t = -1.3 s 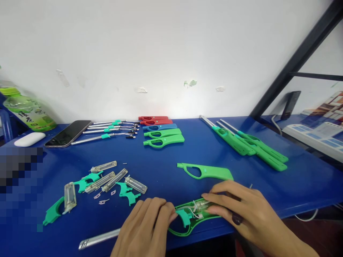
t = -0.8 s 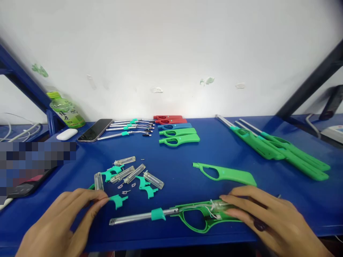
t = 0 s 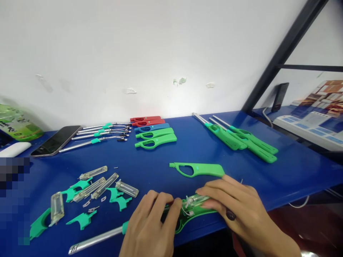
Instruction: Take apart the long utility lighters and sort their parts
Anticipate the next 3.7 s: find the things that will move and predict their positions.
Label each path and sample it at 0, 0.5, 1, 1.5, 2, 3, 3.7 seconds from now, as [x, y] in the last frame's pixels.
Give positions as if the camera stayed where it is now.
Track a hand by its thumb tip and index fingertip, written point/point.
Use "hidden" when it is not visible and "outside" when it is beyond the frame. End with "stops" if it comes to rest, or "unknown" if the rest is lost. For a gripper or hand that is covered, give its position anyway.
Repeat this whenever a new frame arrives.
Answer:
clear fuel tank: [197, 201] [202, 189] [167, 215] [140, 177] [138, 178] [138, 178] hidden
metal nozzle tube with teal collar and wires: [117, 231] [117, 231] [117, 231] [117, 231] [117, 231] [134, 224] [117, 193]
green lower casing half: [194, 213] [195, 207] [155, 236] [155, 236] [155, 236] [183, 215] [181, 216]
left hand: [164, 209]/[179, 200] [169, 209]/[178, 192] [144, 223]/[152, 226] [51, 212]/[75, 205] [78, 224]/[95, 211] [134, 229]/[154, 207] [123, 194]/[131, 194]
right hand: [205, 202]/[198, 192] [212, 192]/[203, 184] [181, 215]/[172, 205] [138, 182]/[141, 176] [171, 198]/[165, 184] [198, 214]/[187, 198] [197, 215]/[186, 198]

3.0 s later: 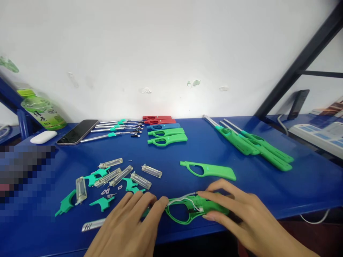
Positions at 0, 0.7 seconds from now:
metal nozzle tube with teal collar and wires: [140, 216] [127, 185]
left hand: [149, 215]/[167, 199] [147, 180]/[154, 181]

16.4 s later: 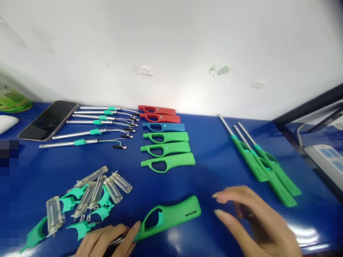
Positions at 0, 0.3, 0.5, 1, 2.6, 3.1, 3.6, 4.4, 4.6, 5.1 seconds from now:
green upper casing half: [170, 162] [170, 162] [170, 162] [170, 162] [172, 163] [174, 166] [173, 193] [170, 203] [172, 203] [180, 190]
long green utility lighter: hidden [168, 217] [167, 218] hidden hidden hidden [169, 226] stops
tiny screw: hidden [197, 207] [198, 206] hidden [124, 213] stops
right hand: [218, 208]/[218, 200] [202, 207]/[199, 207] [203, 203]/[200, 210] [170, 201]/[167, 213] [184, 165]/[182, 157] [192, 167]/[182, 160] [196, 190]/[176, 184] [214, 203]/[180, 188] [213, 201]/[181, 189] [208, 192]/[185, 184]

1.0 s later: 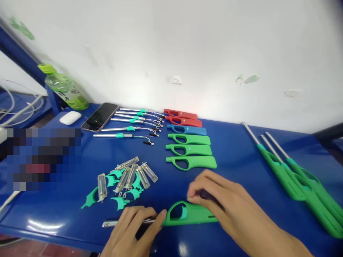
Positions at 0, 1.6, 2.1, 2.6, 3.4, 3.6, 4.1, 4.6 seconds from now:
green lower casing half: hidden hidden hidden hidden hidden hidden [195, 198] [195, 169]
green upper casing half: [193, 162] [193, 163] [195, 165] [196, 187] [195, 193] [197, 194] [202, 186] [215, 158]
right hand: [195, 192]/[192, 201] [205, 166]/[203, 158] [214, 169]/[203, 161] [219, 189]/[199, 179] [238, 204]/[203, 183] [237, 202]/[204, 185] [231, 193]/[208, 180] [234, 167]/[225, 156]

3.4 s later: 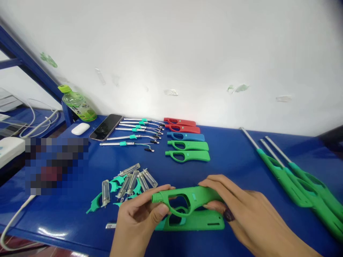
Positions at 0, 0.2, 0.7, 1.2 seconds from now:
green lower casing half: hidden hidden [191, 201] [192, 174]
green upper casing half: [192, 197] [194, 197] [200, 190] [211, 162]
left hand: [171, 200]/[167, 188] [175, 201]/[170, 189] [176, 199]/[172, 188] [178, 172]/[176, 167]
right hand: [235, 208]/[200, 187] [234, 206]/[201, 189] [229, 197]/[205, 185] [229, 171]/[221, 161]

